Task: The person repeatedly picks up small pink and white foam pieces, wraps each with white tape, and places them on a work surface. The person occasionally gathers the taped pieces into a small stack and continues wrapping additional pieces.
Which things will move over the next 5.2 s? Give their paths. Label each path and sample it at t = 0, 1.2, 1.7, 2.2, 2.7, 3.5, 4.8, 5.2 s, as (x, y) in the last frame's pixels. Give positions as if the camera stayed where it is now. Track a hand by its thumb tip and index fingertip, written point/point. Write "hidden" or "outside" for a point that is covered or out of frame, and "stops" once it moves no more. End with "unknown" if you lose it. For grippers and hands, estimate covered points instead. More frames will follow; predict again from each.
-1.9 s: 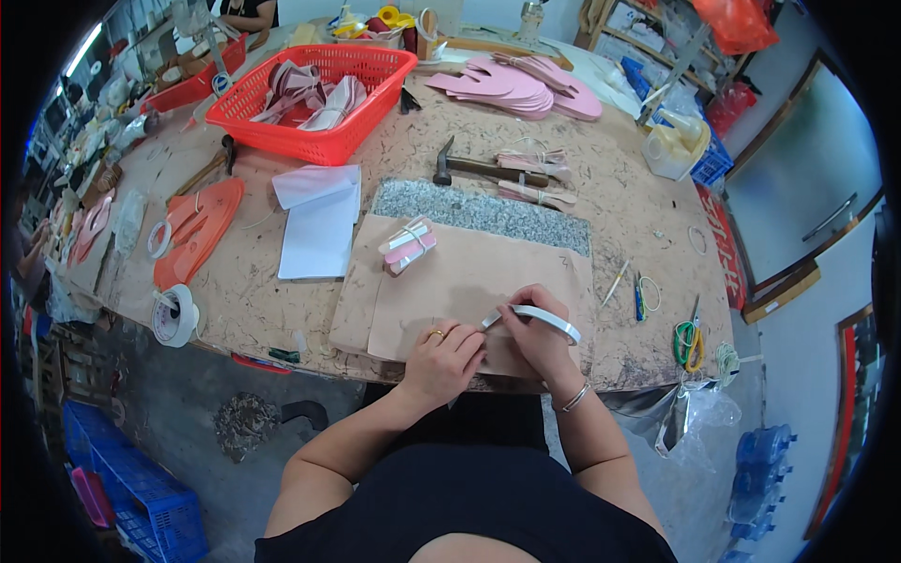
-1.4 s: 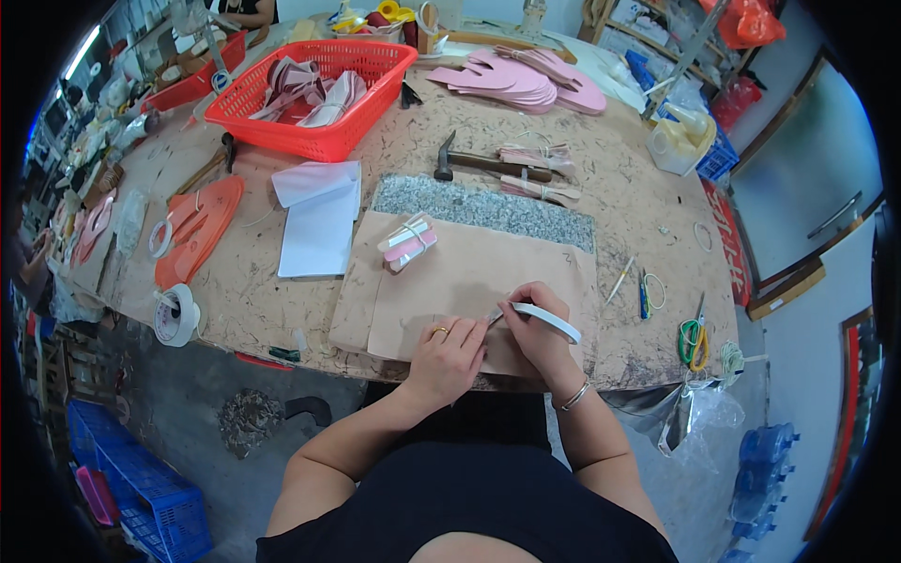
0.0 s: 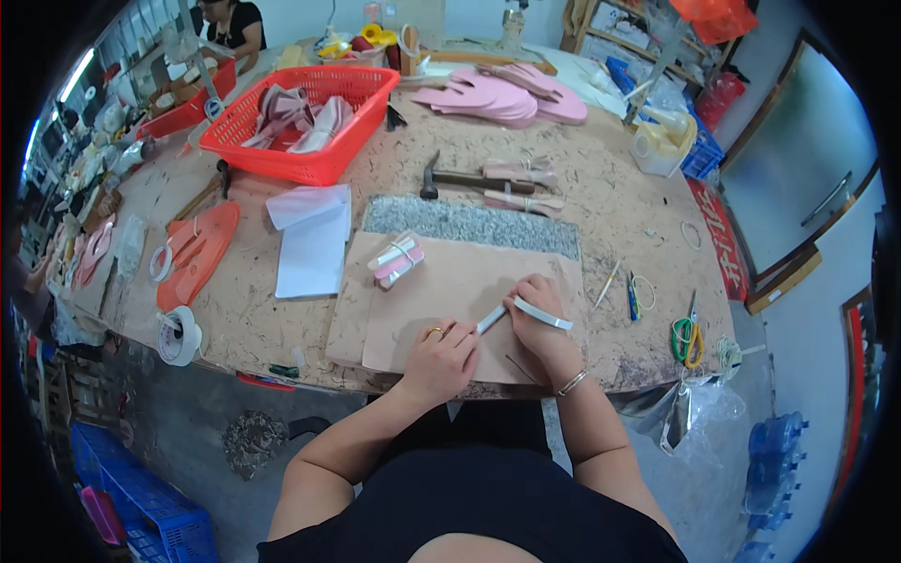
white tape roll: (542, 314) (642, 336) (640, 321) (639, 306) stops
banded stack of pink and white pieces: (396, 260) (396, 260) (396, 260) (400, 263) (399, 259) (383, 300) (337, 394) (281, 432)
small taped pink strip: (487, 322) (395, 255) (373, 235) (408, 242) hidden hidden hidden hidden
left hand: (473, 349)/(476, 335) (399, 260)/(398, 251) (375, 233)/(379, 229) (406, 247)/(407, 248) (413, 249)/(405, 245) (411, 251)/(407, 248) (446, 286)/(437, 258) (430, 288)/(434, 272)
right hand: (510, 302)/(515, 301) (618, 319)/(619, 302) (606, 294)/(625, 300) (410, 253)/(417, 247) (426, 256)/(433, 252) (529, 358)/(532, 350) (448, 279)/(460, 244) (446, 323)/(458, 274)

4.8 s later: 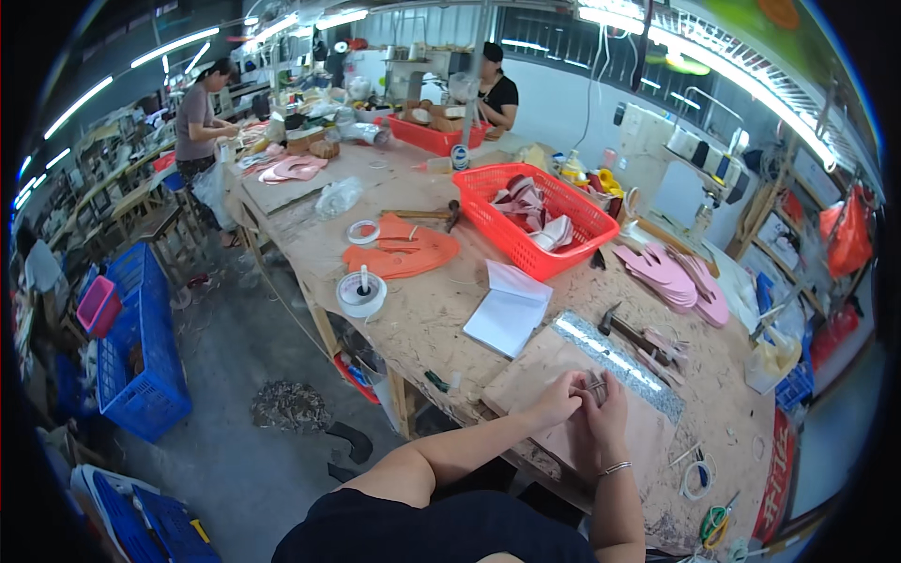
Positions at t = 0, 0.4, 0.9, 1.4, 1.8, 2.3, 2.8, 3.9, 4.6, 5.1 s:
banded stack of pink and white pieces: (595, 386) (615, 370) (744, 367) (747, 292) (726, 306) stops
bunch of tied pale pink strips: (663, 352) (663, 352) (663, 352) (663, 352) (678, 347) (655, 362) hidden (699, 323) stops
left hand: (578, 398)/(583, 375) (576, 390)/(582, 382) (565, 434)/(575, 408) (567, 435)/(573, 416) (572, 437)/(577, 420) (571, 435)/(577, 420) (576, 429)/(578, 420) (568, 427)/(580, 423) (451, 476)/(456, 476) (361, 439)/(367, 429)
right hand: (585, 393)/(606, 373) (571, 420)/(598, 391) (653, 400)/(640, 405) (660, 353)/(666, 335) (676, 358)/(686, 349) (661, 391)/(666, 380) (710, 311)/(744, 273) (578, 393)/(583, 368) (583, 420)/(594, 404) (563, 433)/(580, 416)

